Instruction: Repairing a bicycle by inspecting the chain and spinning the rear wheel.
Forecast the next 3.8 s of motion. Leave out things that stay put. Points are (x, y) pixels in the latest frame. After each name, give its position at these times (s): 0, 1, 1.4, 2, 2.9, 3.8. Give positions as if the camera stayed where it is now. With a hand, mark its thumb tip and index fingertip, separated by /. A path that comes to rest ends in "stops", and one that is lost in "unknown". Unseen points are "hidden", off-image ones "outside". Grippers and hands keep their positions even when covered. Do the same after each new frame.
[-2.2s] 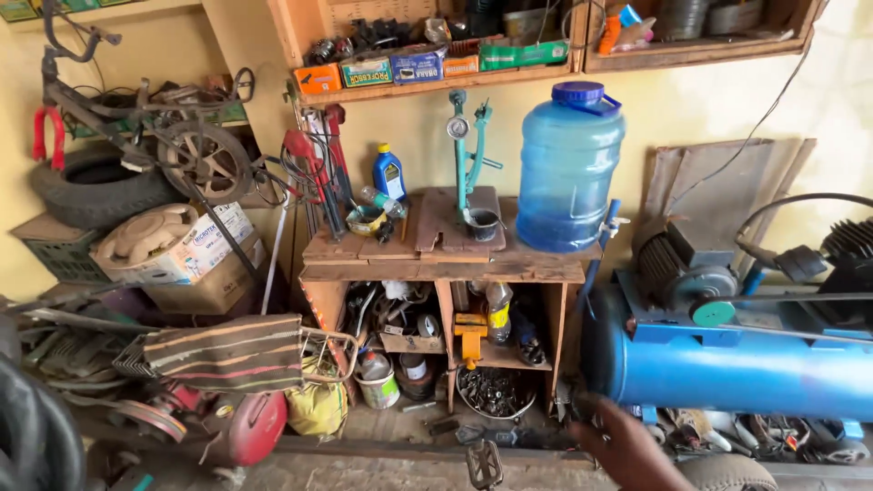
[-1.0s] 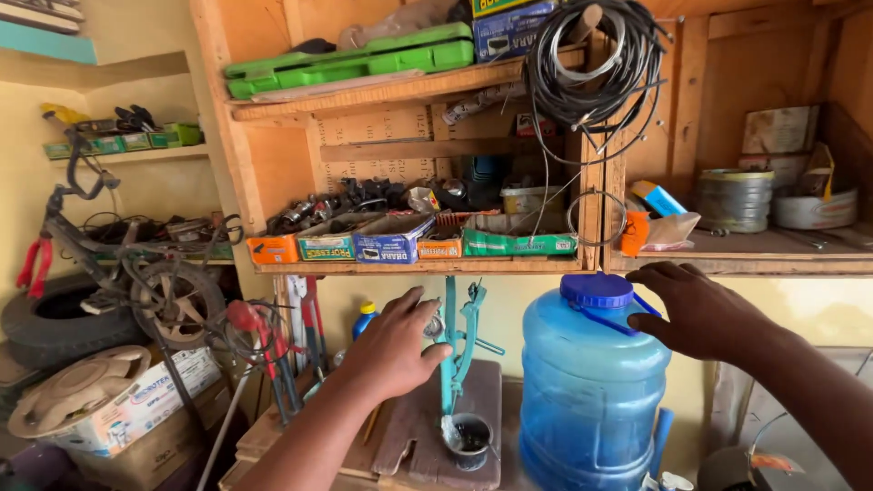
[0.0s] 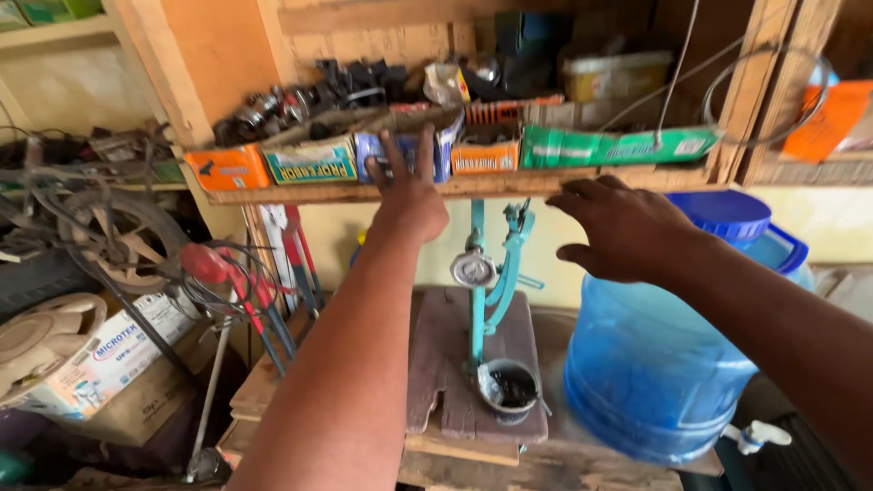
small orange cardboard box of washers and nuts: (486, 147) (486, 147) (466, 142) (451, 344) outside outside
left hand: (429, 205)/(424, 129) (414, 205)/(407, 126) (417, 194)/(406, 125) (410, 345)/(435, 316) outside outside
right hand: (563, 257)/(550, 200) (481, 167)/(486, 113) (482, 172)/(496, 148) (521, 384)/(536, 368) outside outside

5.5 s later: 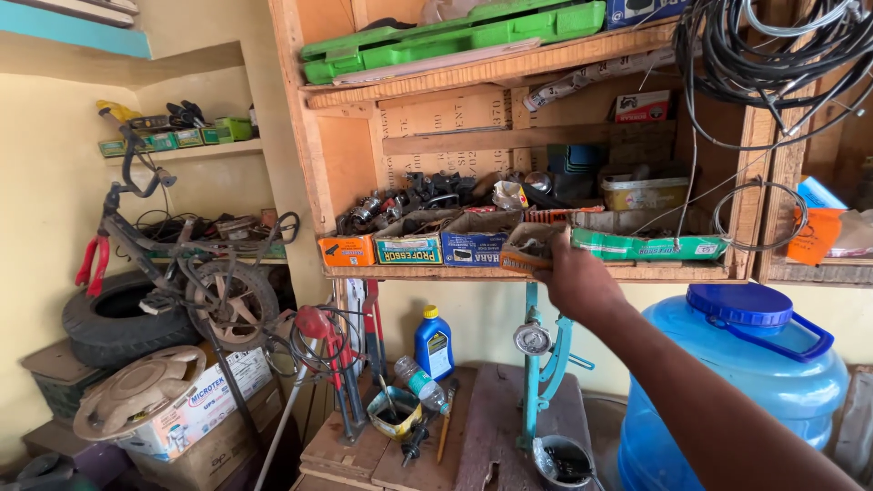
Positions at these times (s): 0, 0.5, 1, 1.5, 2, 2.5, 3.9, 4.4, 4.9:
small orange cardboard box of washers and nuts: (532, 250) (532, 244) (545, 232) hidden hidden hidden hidden hidden hidden
right hand: (543, 273)/(560, 248) (538, 263)/(563, 241) outside outside outside unknown

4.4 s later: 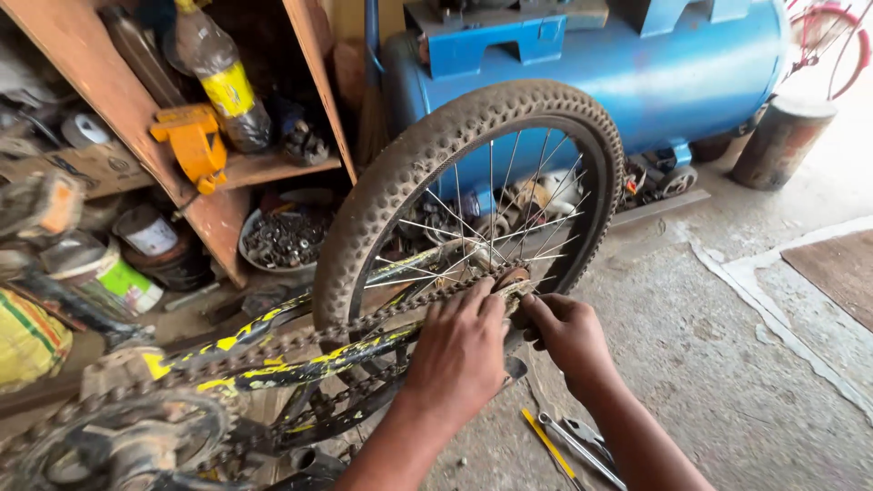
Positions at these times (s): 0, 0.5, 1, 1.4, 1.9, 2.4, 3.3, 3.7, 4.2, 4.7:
left hand: (503, 321)/(496, 299) (483, 324)/(484, 326) (481, 322)/(493, 313) (479, 324)/(492, 314) (472, 327)/(485, 324) (470, 328)/(483, 327) (469, 331)/(484, 322) (471, 330)/(484, 318) stops
right hand: (527, 296)/(518, 311) (547, 301)/(530, 314) (532, 310)/(536, 299) (528, 312)/(537, 298) (521, 316)/(536, 296) (525, 317)/(531, 311) (529, 313)/(534, 302) stops

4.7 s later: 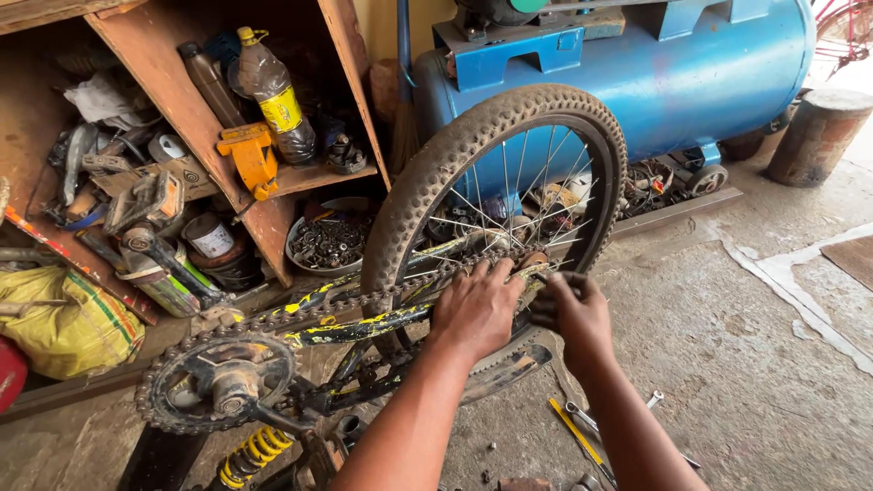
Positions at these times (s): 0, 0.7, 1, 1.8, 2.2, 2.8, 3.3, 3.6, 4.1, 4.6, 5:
left hand: (495, 297)/(509, 285) (501, 293)/(508, 287) (502, 292)/(505, 286) (494, 290)/(493, 294) (496, 289)/(495, 294) (512, 296)/(500, 295) (516, 298)/(499, 295) (512, 295)/(496, 300) (513, 297)/(496, 292) (514, 299)/(495, 298) (510, 299)/(492, 302)
right hand: (548, 281)/(552, 277) (557, 274)/(553, 278) (558, 273)/(553, 281) (544, 293)/(545, 283) (546, 291)/(548, 287) (518, 307)/(518, 287) (516, 311)/(517, 286) (546, 294)/(554, 276) (530, 288)/(545, 271) (527, 285)/(542, 267) (540, 291)/(553, 263)

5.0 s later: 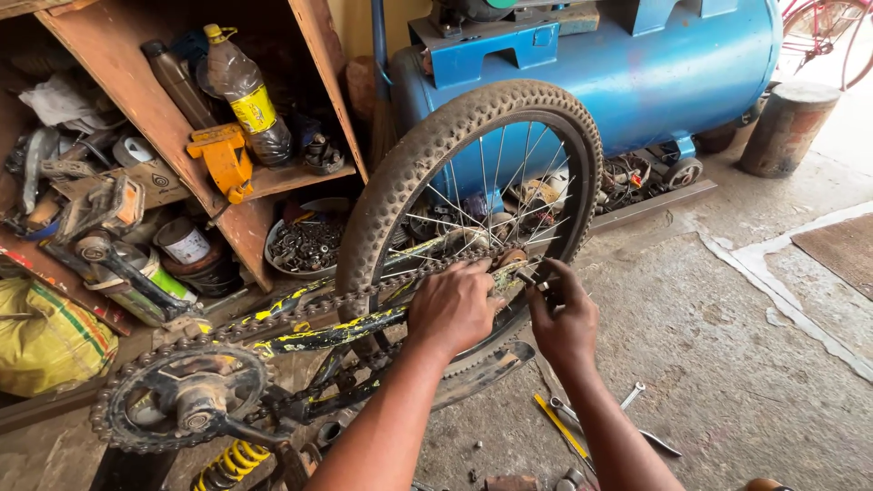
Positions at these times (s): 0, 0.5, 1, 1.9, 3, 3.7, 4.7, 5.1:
left hand: (500, 300)/(483, 304) (500, 303)/(482, 303) (499, 304)/(482, 304) (493, 301)/(480, 308) (484, 300)/(479, 313) (492, 299)/(475, 312) (486, 294)/(474, 313) (482, 296)/(473, 313)
right hand: (531, 290)/(543, 262) (530, 291)/(537, 279) (516, 302)/(542, 287) (514, 309)/(536, 301) (526, 303)/(564, 253) (510, 328)/(528, 298) (514, 313)/(529, 291) (518, 298)/(536, 273)

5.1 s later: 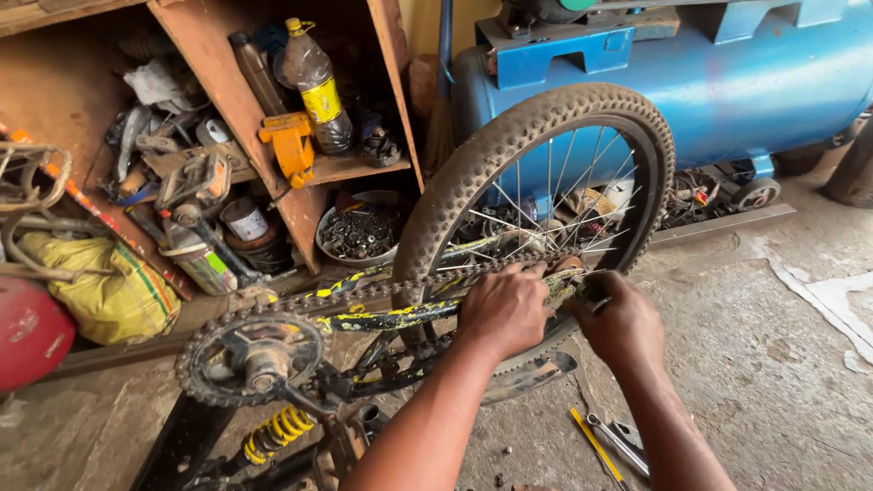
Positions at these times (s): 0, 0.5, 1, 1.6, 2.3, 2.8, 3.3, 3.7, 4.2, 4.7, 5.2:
left hand: (532, 302)/(521, 319) (526, 302)/(522, 320) (541, 305)/(527, 317) (540, 309)/(525, 323) (544, 310)/(525, 322) (548, 312)/(527, 318) (539, 309)/(524, 318) (541, 310)/(527, 315) (540, 308)/(526, 317) (546, 320)/(534, 317) (550, 329)/(549, 318)
right hand: (569, 309)/(590, 286) (567, 310)/(591, 291) (565, 310)/(584, 300) (570, 308)/(594, 289) (565, 322)/(583, 311) (564, 314)/(581, 303) (562, 314)/(585, 299) (560, 320)/(580, 306) stops

